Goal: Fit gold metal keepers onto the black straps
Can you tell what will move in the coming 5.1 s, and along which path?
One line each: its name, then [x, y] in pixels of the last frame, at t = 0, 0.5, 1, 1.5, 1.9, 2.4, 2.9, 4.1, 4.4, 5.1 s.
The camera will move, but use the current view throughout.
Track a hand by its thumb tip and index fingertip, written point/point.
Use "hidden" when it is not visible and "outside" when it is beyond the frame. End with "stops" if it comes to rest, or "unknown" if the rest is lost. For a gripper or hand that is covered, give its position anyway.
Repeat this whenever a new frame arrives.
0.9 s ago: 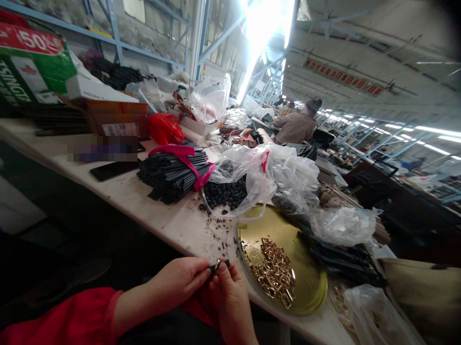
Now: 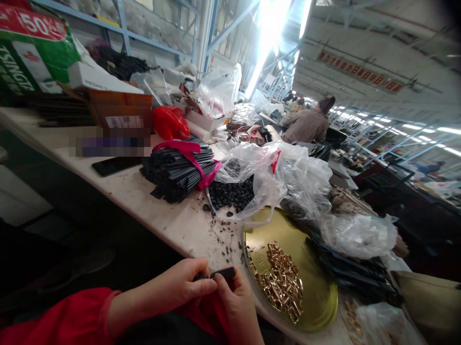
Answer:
black strap: [222, 275] [205, 232] [212, 237] [217, 274] [225, 278] [215, 275] [211, 298] [208, 310] [205, 315] [206, 292]
gold metal keeper: [211, 274] [211, 272] [211, 270] [212, 268] [216, 270] [222, 280] [229, 291] [227, 307] hidden hidden
small black loop: hidden [230, 213] [227, 237] [222, 275] [222, 278] hidden hidden hidden hidden hidden
left hand: [217, 282]/[206, 284] [208, 235]/[202, 243] [216, 240]/[214, 249] [217, 283]/[222, 282] [216, 276]/[215, 268] [220, 278]/[217, 278] [216, 305]/[213, 297] [210, 313]/[213, 310] [203, 321]/[214, 311] [202, 299]/[207, 293]
right hand: [215, 276]/[215, 282] [232, 213]/[229, 212] [223, 236]/[229, 244] [226, 277]/[226, 270] [235, 272]/[225, 272] [223, 270]/[224, 277] [216, 292]/[220, 290] [211, 309]/[217, 313] [213, 307]/[218, 312] [213, 292]/[211, 290]

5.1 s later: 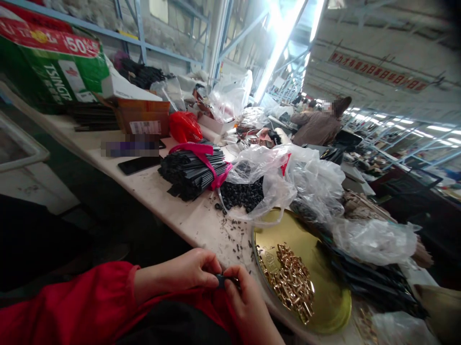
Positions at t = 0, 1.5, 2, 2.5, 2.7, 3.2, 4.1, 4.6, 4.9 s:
black strap: [221, 281] [220, 221] stops
black strap: hidden [215, 237] [221, 233] [227, 220] [227, 234] [210, 251] [230, 259] [234, 260] [235, 260]
small black loop: hidden hidden hidden [248, 210] [252, 211] [242, 234] [234, 256] hidden hidden
left hand: [218, 285]/[222, 281] [218, 221]/[220, 226] [222, 221]/[225, 222] [223, 228]/[228, 231] [226, 230]/[228, 236] [221, 235]/[227, 247] [229, 260]/[223, 275] [230, 258]/[230, 262] [233, 259]/[226, 273]
right hand: [227, 281]/[225, 280] [219, 249]/[211, 256] [250, 211]/[249, 208] [252, 212]/[249, 210] [254, 213]/[250, 210] [246, 227]/[239, 226] [235, 256]/[230, 248] [228, 266]/[224, 266] [287, 253]/[285, 253]

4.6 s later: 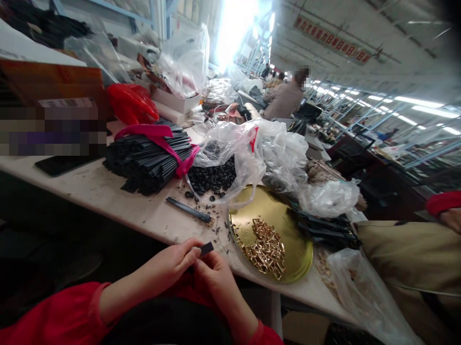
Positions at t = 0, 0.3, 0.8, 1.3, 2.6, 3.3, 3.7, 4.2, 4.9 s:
black strap: [205, 249] [205, 249] [207, 240] [202, 227] [197, 246] [205, 250] [211, 248] [205, 260] [202, 257]
gold metal keeper: hidden [258, 225] [241, 231] [209, 239] [203, 263] [201, 251] [200, 251] [196, 273] [192, 264]
left hand: [200, 250]/[202, 252] [202, 251]/[197, 265] [211, 246]/[204, 256] [210, 234]/[207, 239] [208, 257]/[203, 264] [202, 258]/[202, 269] [202, 258]/[200, 265] [201, 273]/[195, 281] [195, 265]/[187, 271]
right hand: [198, 258]/[195, 258] [260, 228]/[258, 228] [244, 228]/[240, 230] [209, 242]/[210, 245] [200, 271]/[198, 273] [207, 249]/[207, 245] [206, 249]/[207, 245] [209, 257]/[201, 259] [198, 261]/[196, 261]

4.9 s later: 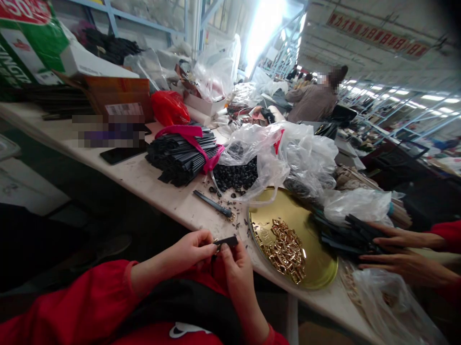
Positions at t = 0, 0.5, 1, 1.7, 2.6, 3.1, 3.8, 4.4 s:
black strap: [226, 242] [225, 222] [218, 199] [210, 203] [208, 202] [212, 229] [225, 250] [223, 242]
small black loop: hidden hidden [229, 193] [239, 200] [217, 198] [219, 226] hidden hidden
left hand: [221, 247]/[213, 252] [221, 225]/[215, 224] [217, 201]/[214, 207] [209, 205]/[206, 211] [207, 203]/[208, 208] [213, 231]/[209, 239] [224, 249]/[226, 240] [224, 244]/[222, 243]
right hand: [223, 245]/[221, 245] [223, 222]/[220, 228] [227, 195]/[232, 195] [235, 200]/[235, 200] [216, 200]/[218, 205] [220, 225]/[225, 226] [230, 242]/[221, 239] [231, 236]/[234, 239]

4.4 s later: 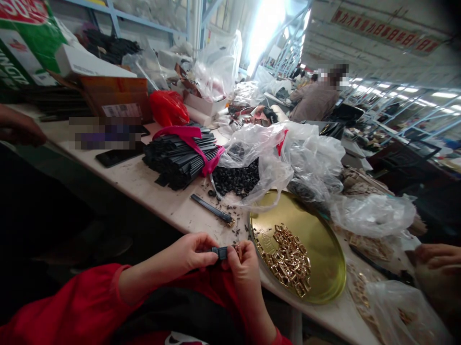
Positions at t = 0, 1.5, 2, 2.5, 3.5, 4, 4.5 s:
left hand: [221, 257]/[219, 255] [267, 276]/[268, 259] [196, 189]/[198, 190] [187, 152]/[183, 149] [185, 157]/[185, 156] [209, 249]/[210, 249] [216, 221]/[219, 220]

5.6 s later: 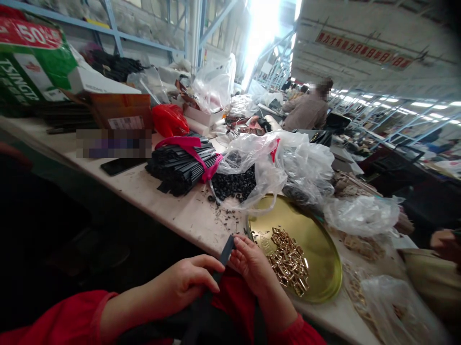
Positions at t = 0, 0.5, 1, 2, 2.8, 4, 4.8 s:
black strap: [225, 256] [227, 250] [227, 249] [232, 241] [225, 235] [225, 254] [230, 255]
gold metal keeper: hidden hidden hidden [277, 229] [233, 241] [236, 250] [223, 260]
left hand: [208, 285]/[221, 296] [225, 252]/[221, 256] [221, 250]/[217, 257] [228, 248]/[222, 255] [236, 245]/[232, 249] [223, 256]/[218, 269] [227, 261]/[222, 273]
right hand: [235, 238]/[235, 238] [239, 241]/[236, 237] [233, 247]/[233, 245] [278, 228]/[283, 229] [235, 244]/[233, 250] [238, 251]/[239, 247] [233, 253]/[228, 257]

